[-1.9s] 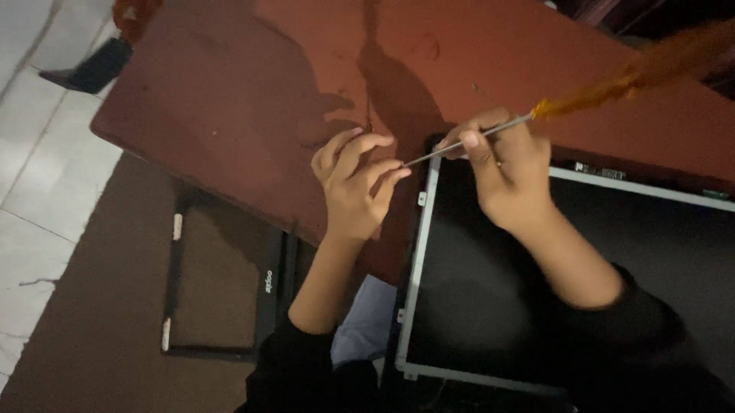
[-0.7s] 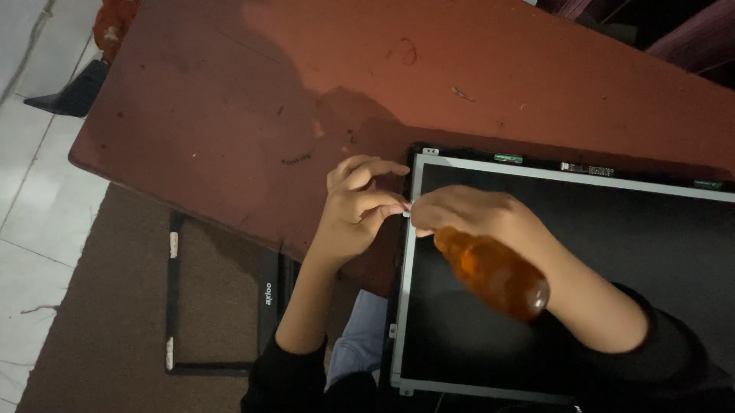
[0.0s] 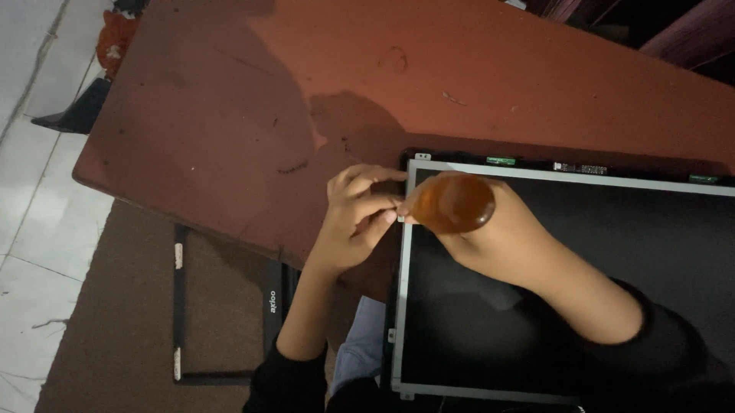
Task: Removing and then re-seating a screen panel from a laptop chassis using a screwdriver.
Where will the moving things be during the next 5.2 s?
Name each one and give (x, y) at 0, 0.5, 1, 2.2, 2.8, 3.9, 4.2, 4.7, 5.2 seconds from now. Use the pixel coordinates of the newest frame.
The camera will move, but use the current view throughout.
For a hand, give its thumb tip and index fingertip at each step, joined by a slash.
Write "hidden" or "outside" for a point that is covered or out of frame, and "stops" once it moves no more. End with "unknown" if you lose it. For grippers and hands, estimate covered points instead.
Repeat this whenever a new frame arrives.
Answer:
screwdriver with translucent orange handle: (443, 204) (429, 194) (461, 170) (460, 203) (504, 176) (456, 111) (433, 115) (470, 111) (525, 120)
tiny dark screw: hidden hidden hidden hidden hidden (350, 150) (350, 150) (347, 151) (365, 171)
left hand: (398, 218)/(409, 216) (403, 214)/(405, 214) (401, 214)/(406, 214) (404, 209)/(403, 215) (404, 206)/(405, 215) (311, 186)/(310, 172) (313, 186)/(317, 175) (325, 185)/(312, 153) (366, 185)/(337, 145)
right hand: (419, 226)/(413, 216) (418, 221)/(410, 203) (423, 207)/(413, 202) (424, 214)/(399, 210) (523, 194)/(578, 100) (458, 95)/(512, 62) (437, 109)/(479, 76) (482, 87)/(536, 54) (564, 70)/(611, 39)

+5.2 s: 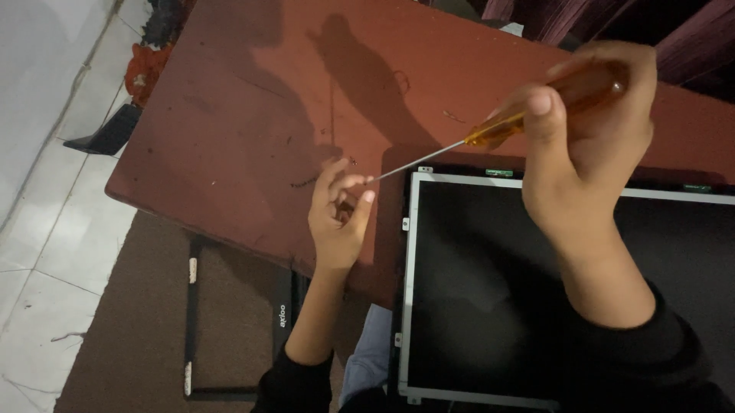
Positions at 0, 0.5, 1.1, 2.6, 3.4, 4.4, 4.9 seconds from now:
screwdriver with translucent orange handle: (505, 127) (491, 139) (503, 132) (477, 154) (493, 163) (496, 146) (599, 106)
tiny dark screw: (369, 181) (375, 186) (366, 184) (380, 202) (384, 215) (391, 216) (423, 184)
left hand: (371, 196)/(343, 160) (373, 195)/(355, 169) (365, 194)/(347, 169) (380, 206)/(376, 194) (387, 211)/(381, 190) (393, 213)/(380, 198) (412, 225)/(383, 192)
right hand: (535, 84)/(572, 58) (504, 108)/(552, 74) (531, 106)/(574, 60) (395, 192)/(396, 191) (395, 199)/(402, 209) (399, 194)/(407, 205) (458, 156)/(459, 165)

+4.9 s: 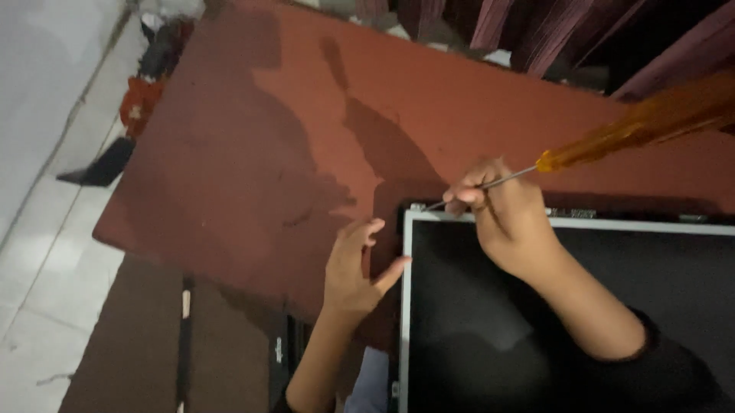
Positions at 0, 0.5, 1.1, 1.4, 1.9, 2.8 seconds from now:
screwdriver with translucent orange handle: (591, 147) (538, 156) (527, 170) (517, 176) (521, 151) (563, 174)
tiny dark screw: (420, 211) (427, 198) (433, 200) hidden hidden (396, 232)
left hand: (410, 253)/(381, 220) (409, 260)/(383, 221) (414, 261)/(392, 221) (414, 261)/(390, 222) (414, 264)/(390, 222) (393, 242)/(389, 235)
right hand: (456, 190)/(456, 197) (469, 199)/(451, 188) (456, 194)/(449, 195) (446, 199)/(448, 201) (450, 192)/(453, 192) (438, 215)/(438, 217)

